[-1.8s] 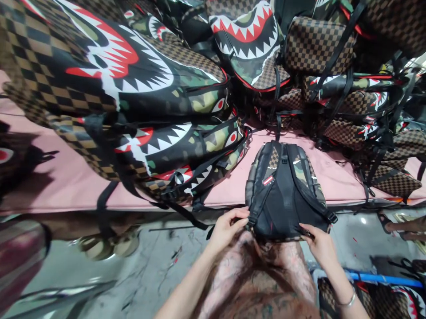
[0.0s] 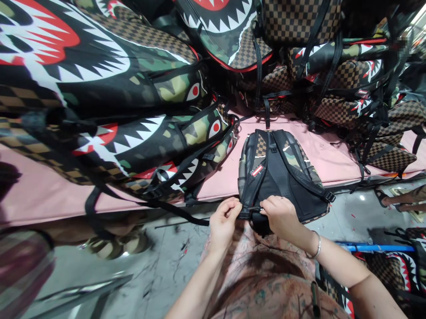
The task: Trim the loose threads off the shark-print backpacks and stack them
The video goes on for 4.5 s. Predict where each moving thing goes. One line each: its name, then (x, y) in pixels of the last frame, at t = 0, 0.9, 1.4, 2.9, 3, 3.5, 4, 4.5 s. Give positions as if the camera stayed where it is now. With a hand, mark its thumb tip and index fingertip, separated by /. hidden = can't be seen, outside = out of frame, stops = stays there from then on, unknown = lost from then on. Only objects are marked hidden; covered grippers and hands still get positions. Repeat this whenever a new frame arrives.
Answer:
shark-print backpack with black back panel: (281, 180) (281, 184) (277, 187) (278, 188) (279, 189) (279, 188) (278, 189) (277, 190)
thread snips with red ribbon: (260, 210) (258, 193) (239, 182) (242, 198) (245, 195) (240, 200) (246, 193) (249, 178)
left hand: (241, 205)/(240, 206) (220, 209)/(237, 207) (232, 204)/(229, 197) (232, 208)/(233, 204) (231, 208)/(232, 204) (233, 207)/(234, 204) (232, 207)/(232, 205) (233, 226)/(227, 215)
right hand: (263, 210)/(262, 211) (245, 196)/(252, 200) (229, 185)/(235, 186) (239, 199)/(235, 199) (240, 197)/(238, 196) (240, 201)/(237, 201) (243, 193)/(242, 194) (238, 180)/(248, 185)

